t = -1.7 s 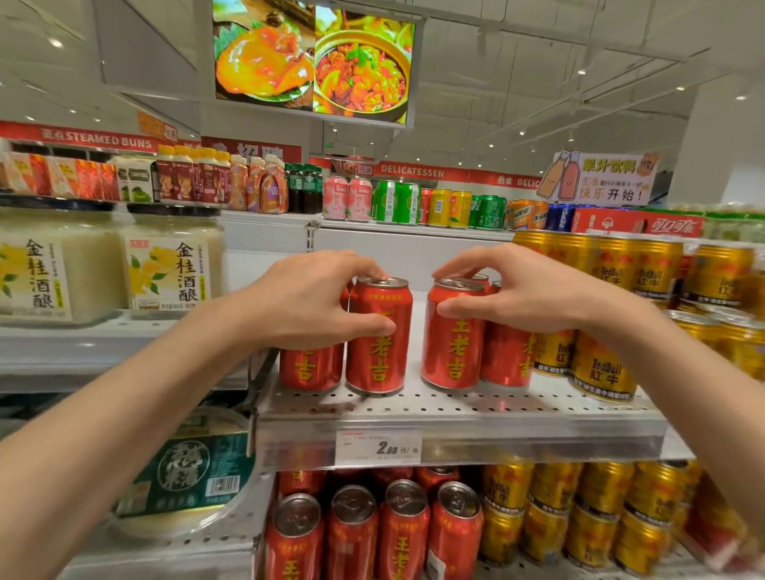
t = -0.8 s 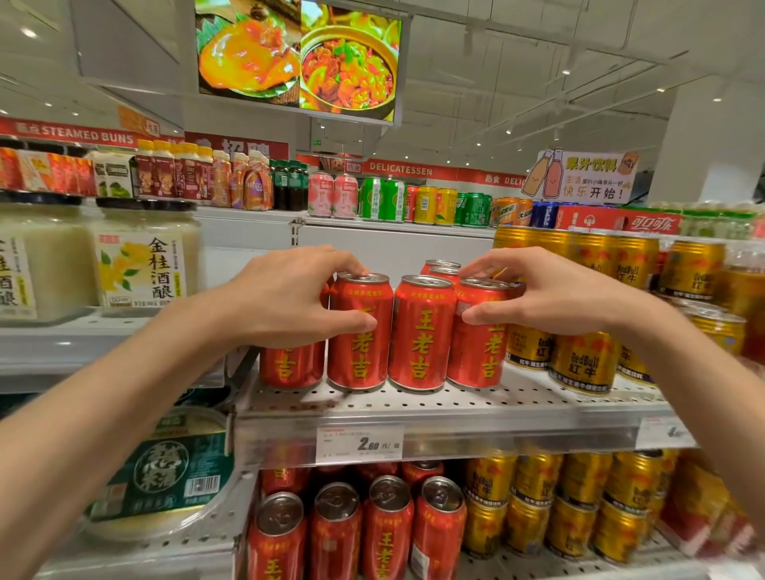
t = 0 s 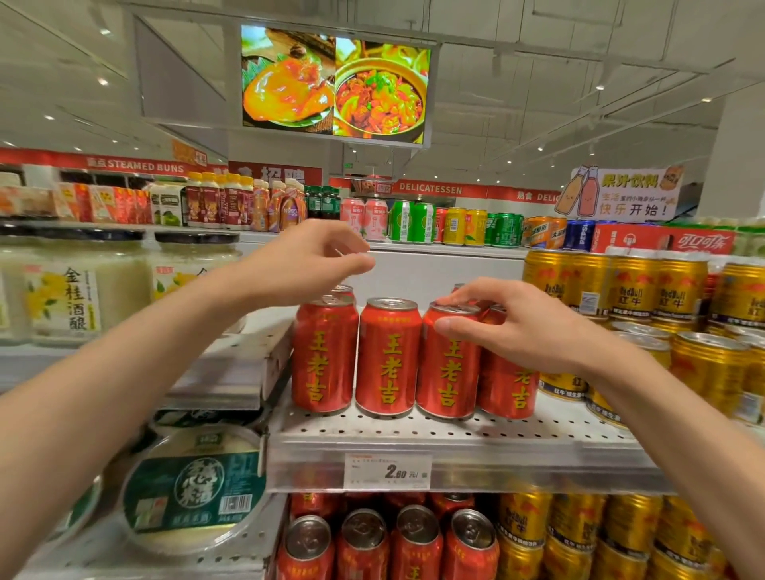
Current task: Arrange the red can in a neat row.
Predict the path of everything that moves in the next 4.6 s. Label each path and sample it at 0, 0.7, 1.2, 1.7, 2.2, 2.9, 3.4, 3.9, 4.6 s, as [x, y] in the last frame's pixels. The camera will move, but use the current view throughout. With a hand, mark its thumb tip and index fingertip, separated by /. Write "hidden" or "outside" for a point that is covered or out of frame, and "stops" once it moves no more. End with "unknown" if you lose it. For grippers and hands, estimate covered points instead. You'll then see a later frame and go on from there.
red Wanglaoji can: [324, 356] [324, 356] [324, 356] [324, 356] [324, 356] [324, 356] [324, 356] [324, 356] [328, 381]
red Wanglaoji can: hidden hidden [476, 294] [469, 295] [391, 292] [384, 295] stops
red Wanglaoji can: hidden hidden hidden hidden [472, 299] [468, 298] [435, 304] [432, 299] [432, 299]
left hand: [379, 256]/[375, 250] [381, 279]/[369, 276] [397, 290]/[359, 313] [385, 292]/[360, 270] [375, 292]/[354, 268] [383, 291]/[376, 288] [382, 293]/[377, 297] [390, 297]/[374, 288] [422, 344]/[399, 291]
right hand: [443, 317]/[434, 300] [448, 318]/[435, 300] [463, 269]/[446, 268] [457, 302]/[466, 294] [373, 286]/[389, 284] [448, 298]/[455, 286] [408, 292]/[415, 290] [446, 274]/[448, 289] [478, 356]/[460, 294]

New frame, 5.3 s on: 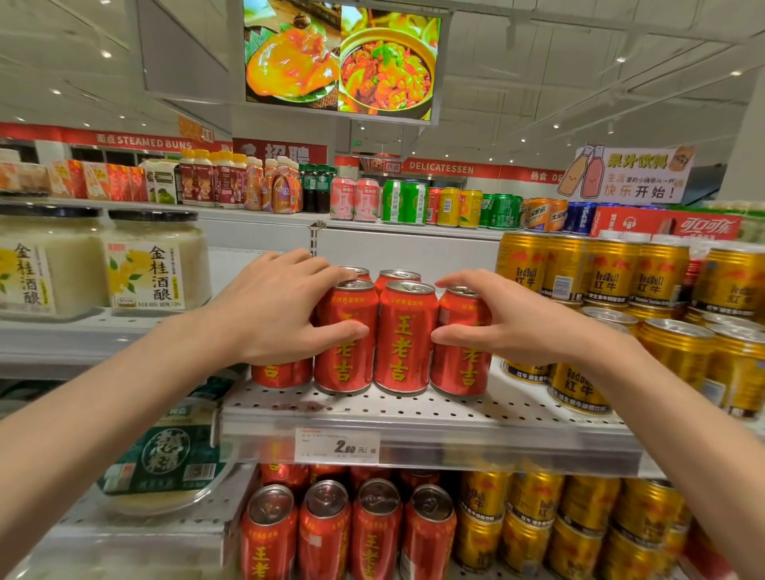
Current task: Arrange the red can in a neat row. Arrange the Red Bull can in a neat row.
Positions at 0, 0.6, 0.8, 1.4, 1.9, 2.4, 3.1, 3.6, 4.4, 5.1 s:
red Wanglaoji can: [282, 362] [291, 332] stops
gold Red Bull can: [526, 365] [526, 365] [526, 365] [526, 365] [526, 365] [526, 365] [535, 340] [535, 346] [545, 355] [547, 357]
gold Red Bull can: hidden hidden hidden [631, 350] [631, 350] [631, 350] hidden hidden [576, 279] [567, 281]
gold Red Bull can: [588, 373] [588, 373] [588, 373] [588, 373] [588, 373] [588, 373] [615, 369] [615, 373] [624, 354] [624, 354]
left hand: [370, 325]/[360, 270] [350, 327]/[341, 278] [338, 404]/[333, 358] [461, 552]/[457, 519] [639, 531]/[638, 498] [581, 378]/[578, 332] [560, 352]/[532, 287] [569, 350]/[526, 286] [576, 360]/[514, 284] [575, 359]/[522, 284]
right hand: [434, 332]/[433, 278] [465, 353]/[494, 286] [492, 403]/[501, 353] [614, 550]/[600, 537] [758, 533]/[740, 518] [717, 352]/[696, 339] [642, 360]/[604, 307] [640, 373]/[602, 304] [591, 267]/[580, 229] [562, 278]/[556, 233]

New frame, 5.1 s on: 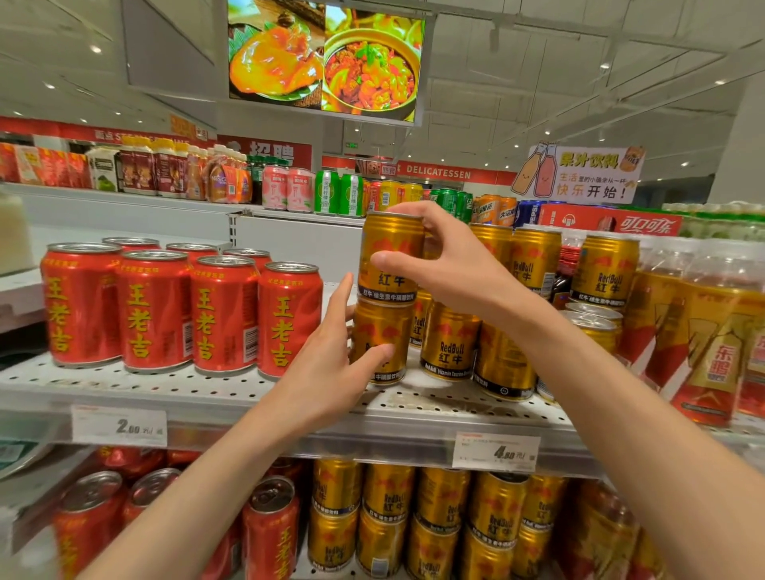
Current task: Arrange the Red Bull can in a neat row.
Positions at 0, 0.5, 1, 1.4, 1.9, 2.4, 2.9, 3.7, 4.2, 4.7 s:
gold Red Bull can: [575, 376] [575, 376] [575, 376] [575, 376] [575, 376] [575, 376] [575, 376] [575, 376] [596, 363] [593, 361]
left hand: [395, 341]/[352, 262] [410, 347]/[368, 261] [399, 349]/[355, 263] [400, 348]/[359, 262] [404, 347]/[375, 264] [403, 349]/[373, 264] [400, 347]/[371, 264] [394, 350]/[351, 267] [535, 339]/[529, 313] [516, 328]/[519, 310]
right hand: [374, 253]/[386, 208] [430, 297]/[439, 266] [428, 332]/[429, 286] [424, 341]/[438, 308] [483, 340]/[480, 294] [486, 339]/[470, 288] [493, 337]/[476, 299] [537, 300]/[517, 274] [588, 344]/[568, 318] [589, 343]/[560, 315]

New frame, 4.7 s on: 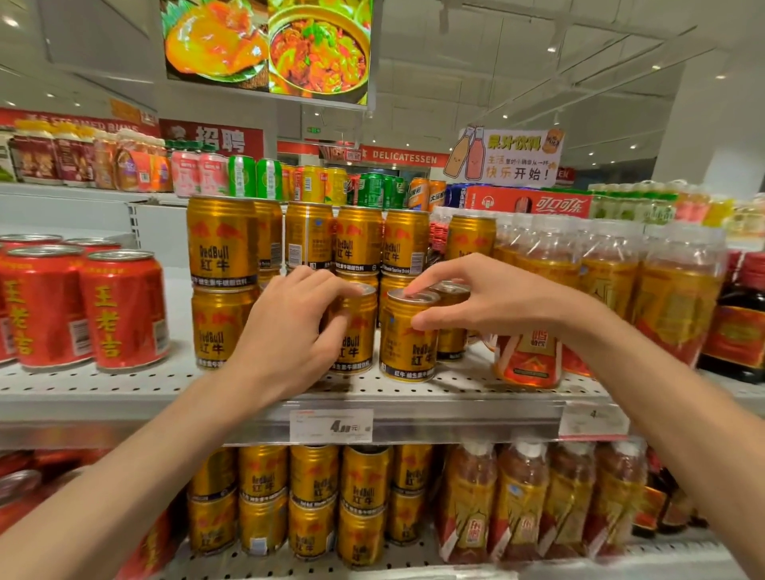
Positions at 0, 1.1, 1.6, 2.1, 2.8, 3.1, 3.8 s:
left hand: [347, 307]/[361, 290] [418, 316]/[409, 286] [415, 317]/[409, 285] [377, 305]/[367, 270] [359, 316]/[351, 278] [353, 317]/[346, 278] [232, 290]/[176, 241]
right hand: [412, 318]/[400, 293] [439, 319]/[421, 276] [450, 327]/[431, 277] [404, 314]/[398, 274] [396, 321]/[395, 283] [396, 321]/[404, 286] [389, 322]/[404, 289]

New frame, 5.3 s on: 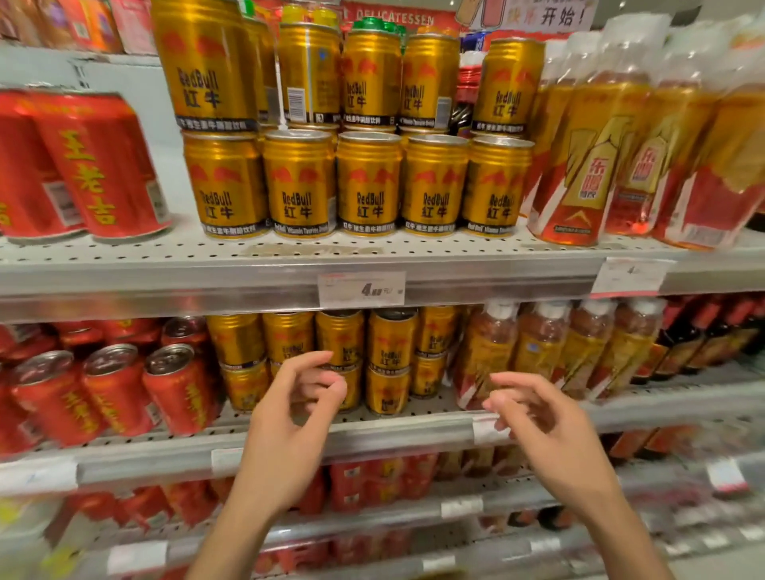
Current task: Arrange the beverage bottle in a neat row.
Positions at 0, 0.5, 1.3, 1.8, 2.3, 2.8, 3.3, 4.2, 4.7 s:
Dongpeng energy drink bottle: [592, 143] [592, 143] [592, 143] [606, 145] [611, 144] [616, 143] [622, 141] [637, 139] [646, 138]
Dongpeng energy drink bottle: [651, 149] [651, 149] [651, 149] [651, 149] [651, 149] [663, 142] [635, 132] outside outside
Dongpeng energy drink bottle: [723, 155] [723, 155] [723, 155] [723, 155] [723, 155] [723, 155] [723, 155] [744, 152] [697, 145]
left hand: [341, 384]/[337, 358] [517, 388]/[508, 365] [656, 180]/[644, 84] [652, 135]/outside [657, 134]/outside [651, 134]/outside [649, 134]/outside [646, 132]/outside [640, 132]/outside
right hand: [494, 395]/[490, 381] [634, 387]/[625, 376] [745, 184]/[734, 162] [734, 57]/outside [711, 67]/[700, 14] [679, 85]/[664, 21] [650, 86]/[629, 22] outside/[732, 30] [727, 74]/[716, 12]

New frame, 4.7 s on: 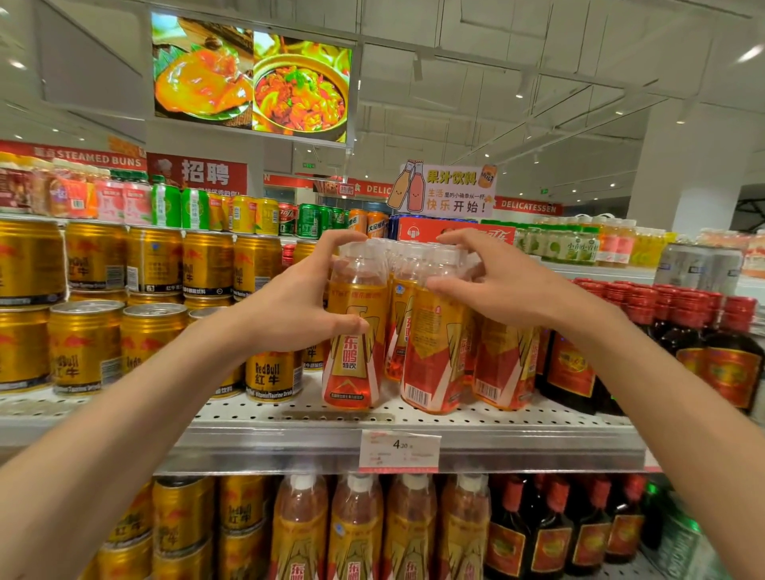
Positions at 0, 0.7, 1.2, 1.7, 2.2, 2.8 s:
Dongpeng energy drink bottle: [355, 328] [357, 326] [362, 325] [378, 341] stops
Dongpeng energy drink bottle: [438, 330] [424, 328] stops
Dongpeng energy drink bottle: [507, 337] [507, 337] [507, 337] [507, 337] [540, 335] [501, 338]
left hand: [370, 320]/[368, 232] [372, 321]/[329, 254] [376, 331]/[331, 284] [418, 287]/[382, 217] [432, 286]/[411, 239] [429, 289]/[415, 233]
right hand: [425, 282]/[433, 236] [421, 328]/[454, 280] [413, 328]/[438, 308] [483, 297]/[493, 268] [505, 274]/[504, 239] [466, 308]/[507, 259]

